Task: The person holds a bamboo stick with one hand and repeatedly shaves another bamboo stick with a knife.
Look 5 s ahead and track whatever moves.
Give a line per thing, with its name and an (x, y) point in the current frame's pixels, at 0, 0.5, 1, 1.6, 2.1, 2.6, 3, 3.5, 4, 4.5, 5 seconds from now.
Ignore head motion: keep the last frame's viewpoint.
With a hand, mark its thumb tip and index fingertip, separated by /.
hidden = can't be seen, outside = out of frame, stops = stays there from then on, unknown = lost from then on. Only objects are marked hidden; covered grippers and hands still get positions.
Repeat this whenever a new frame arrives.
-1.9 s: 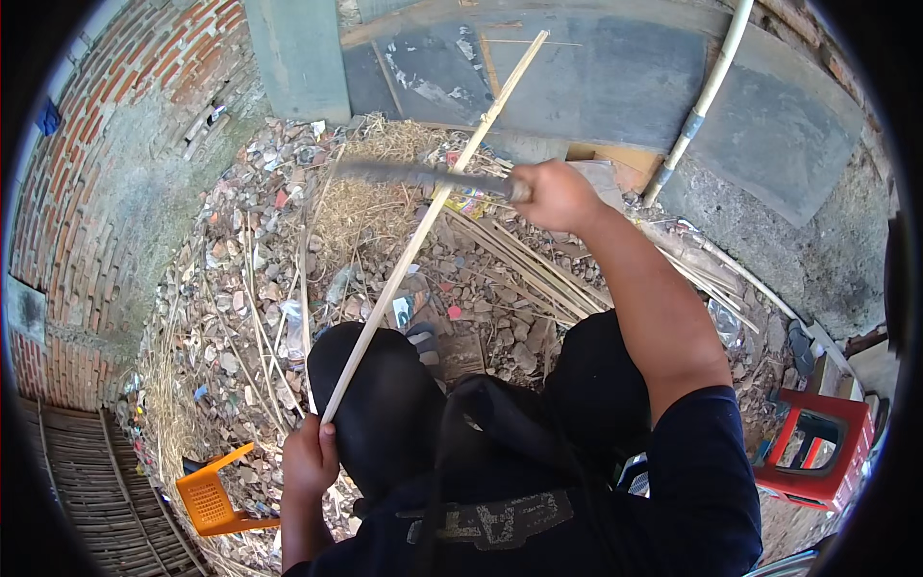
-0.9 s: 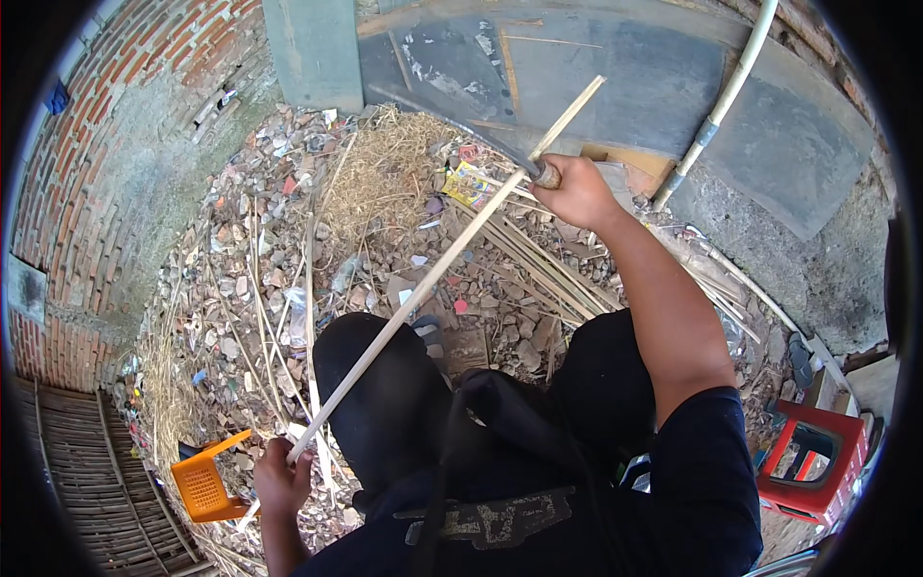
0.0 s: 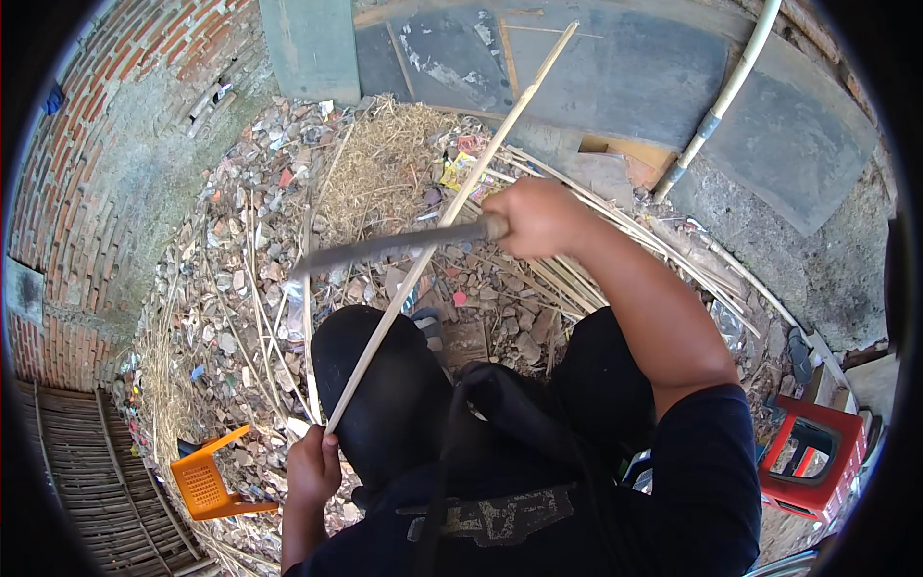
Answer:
long thin bamboo strip: (446, 221) (436, 217) (446, 231) (423, 224) (431, 222) (431, 224) (435, 220) (438, 218) (445, 230) (443, 220) (432, 235)
machete with wooden handle: (404, 241) (410, 234) (416, 216) (405, 213) (398, 241) (406, 231) (405, 230) (445, 154) (478, 132) (489, 119) (466, 146)
right hand: (508, 231)/(508, 222) (508, 237)/(506, 226) (518, 230)/(511, 220) (498, 239)/(495, 226) (497, 248)/(493, 234) (505, 242)/(500, 227) (509, 233)/(499, 224) (525, 201)/(522, 194) (532, 189)/(537, 180) (544, 187)/(546, 177) (532, 196)/(534, 182)

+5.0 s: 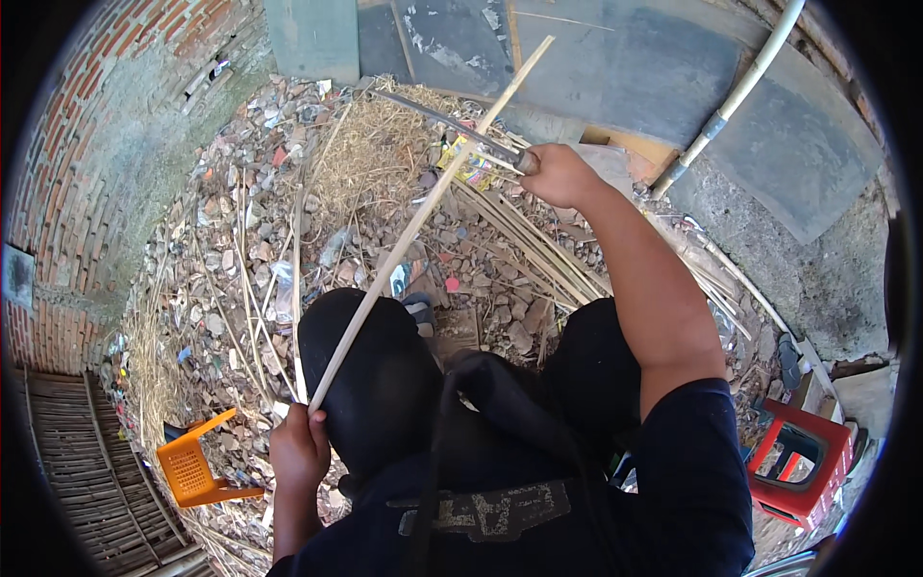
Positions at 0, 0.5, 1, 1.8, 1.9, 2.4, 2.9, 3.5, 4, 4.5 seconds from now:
long thin bamboo strip: (421, 218) (422, 206) (429, 225) (428, 225) (424, 239) (428, 190) (418, 188) (438, 209) (445, 224) (441, 221)
machete with wooden handle: (459, 127) (432, 157) (444, 145) (479, 113) (480, 115) (429, 132) (416, 150) (395, 224) (411, 190) (408, 216)
right hand: (525, 181)/(527, 166) (516, 198)/(519, 189) (524, 188)/(526, 179) (537, 179)/(535, 170) (540, 174)/(542, 164) (505, 191)/(509, 182) (505, 198)/(504, 181) (506, 220)/(500, 209) (518, 205)/(519, 193) (505, 215)/(504, 201)

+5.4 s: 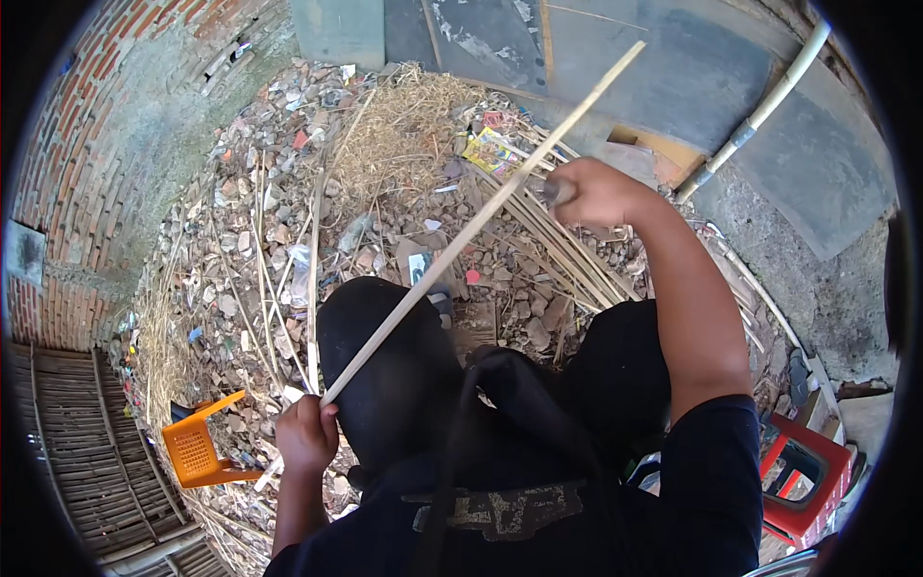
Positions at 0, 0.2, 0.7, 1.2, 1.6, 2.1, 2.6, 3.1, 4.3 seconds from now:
long thin bamboo strip: (469, 231) (463, 228) (467, 210) (458, 191) (457, 185) (461, 204) (473, 215) (460, 195) (479, 229)
machete with wooden handle: (487, 154) (473, 153) (463, 159) (429, 220) (444, 164) (439, 191) (488, 133) (465, 159) (442, 217)
right hand: (556, 221)/(548, 205) (555, 201)/(556, 185) (552, 197)/(556, 185) (529, 215)/(533, 199) (546, 199)/(536, 182) (547, 196)/(542, 183) (581, 175)/(575, 150) (560, 193)/(560, 177) (540, 220)/(544, 202)

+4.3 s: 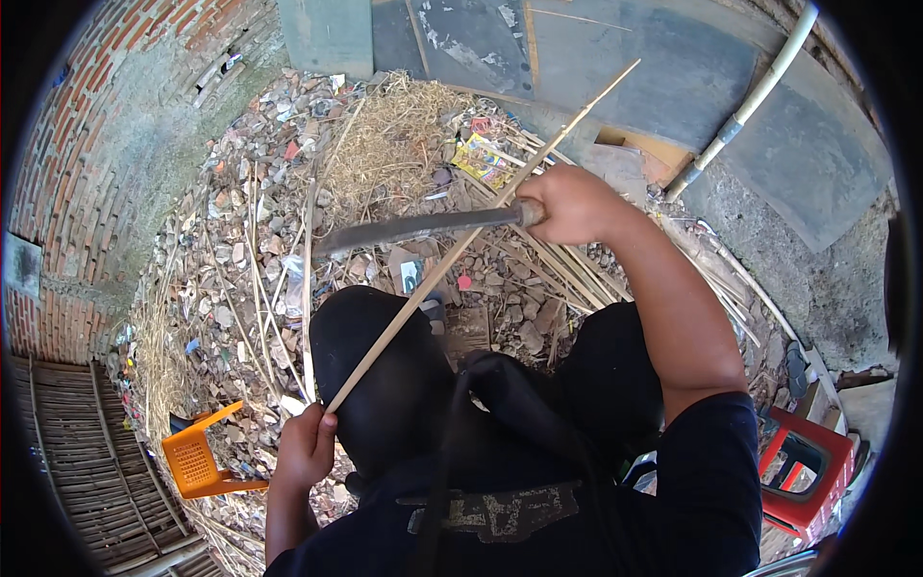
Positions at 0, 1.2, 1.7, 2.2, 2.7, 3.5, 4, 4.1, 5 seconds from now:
long thin bamboo strip: (473, 234) (453, 204) (458, 207) (462, 207) (461, 186) (457, 197) (458, 209) (449, 201) (463, 209)
machete with wooden handle: (436, 222) (412, 235) (426, 212) (489, 124) (526, 94) (441, 175) (423, 216) (458, 155) (479, 132)
left hand: (333, 413)/(325, 434) (338, 409)/(331, 428) (338, 406)/(332, 425) (336, 403)/(328, 421) (327, 404)/(328, 426) (336, 407)/(334, 424) (334, 405)/(324, 419) stops
right hand: (533, 224)/(537, 206) (516, 228)/(515, 213) (534, 210)/(529, 198) (554, 184)/(550, 174) (570, 167)/(569, 157) (533, 206)/(534, 188) (524, 220)/(528, 209) (529, 210)/(537, 201) (548, 189)/(550, 176)

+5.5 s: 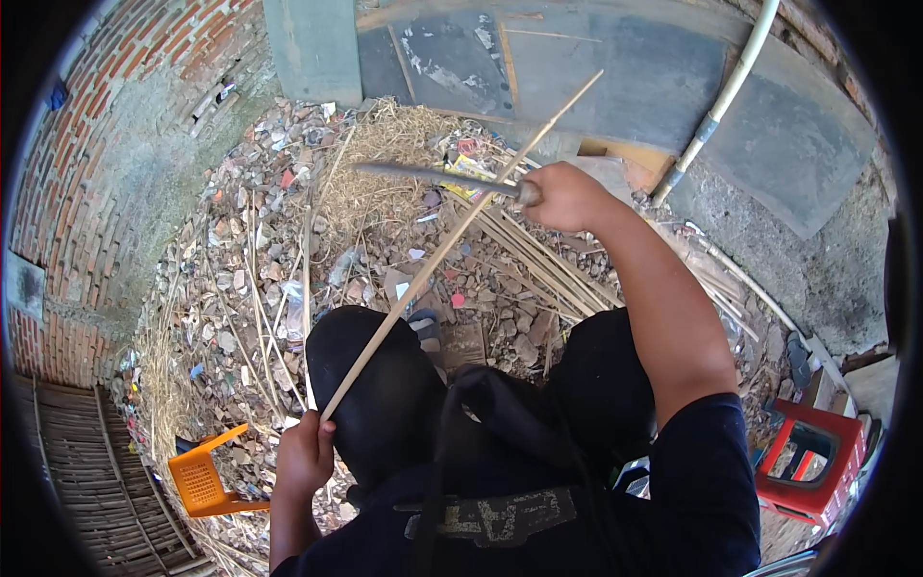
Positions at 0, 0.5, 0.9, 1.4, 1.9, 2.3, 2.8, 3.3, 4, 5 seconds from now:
long thin bamboo strip: (454, 237) (453, 228) (430, 232) (427, 226) (441, 231) (439, 231) (441, 232) (439, 233) (440, 238) (459, 242)
machete with wooden handle: (450, 177) (433, 196) (429, 223) (423, 191) (415, 186) (422, 181) (404, 222) (450, 158) (422, 216) (502, 115)
left hand: (328, 421)/(319, 434) (323, 420)/(324, 437) (321, 430)/(337, 447) (339, 423)/(329, 429) (337, 425)/(325, 427) stops
right hand: (530, 211)/(535, 203) (523, 217)/(523, 198) (513, 235)/(518, 215) (501, 226)/(506, 216) (498, 221)/(502, 209) (502, 222)/(504, 212) (498, 221)/(500, 208) (518, 210)/(518, 198) (518, 222)/(514, 206) (550, 179)/(558, 171)

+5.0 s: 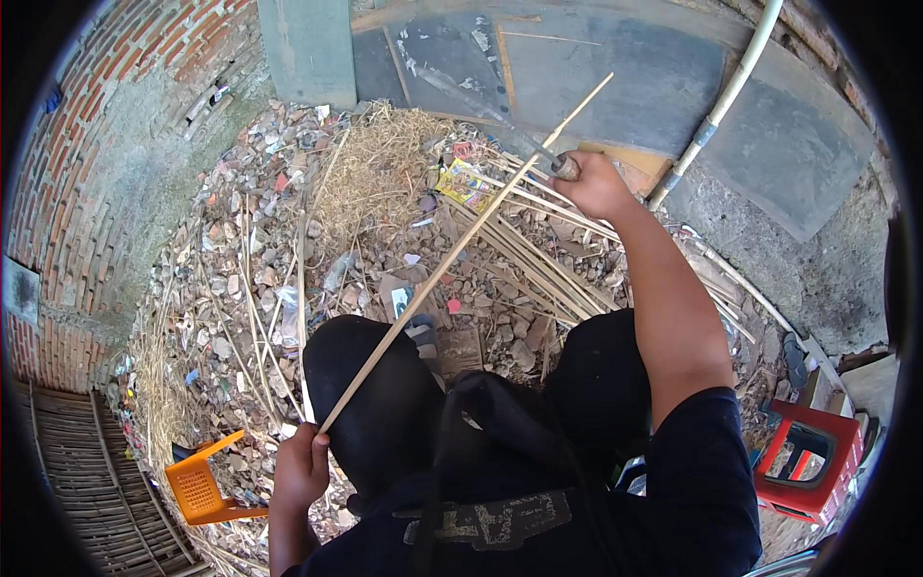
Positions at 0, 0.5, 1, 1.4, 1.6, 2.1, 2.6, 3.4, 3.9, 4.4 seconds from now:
long thin bamboo strip: (456, 250) (443, 230) (441, 229) (441, 236) (440, 231) (437, 231) (444, 236) (456, 244) (456, 250) (448, 231)
machete with wooden handle: (499, 120) (464, 151) (443, 183) (415, 216) (451, 153) (427, 188) (434, 201) (450, 181) (528, 119) (491, 134)
right hand: (547, 185)/(555, 177) (540, 192)/(538, 179) (533, 205)/(532, 192) (510, 221)/(512, 210) (520, 206)/(525, 197) (523, 213)/(525, 197) (536, 211)/(535, 196) (548, 203)/(547, 190) (576, 179)/(575, 167) (559, 184)/(558, 172)

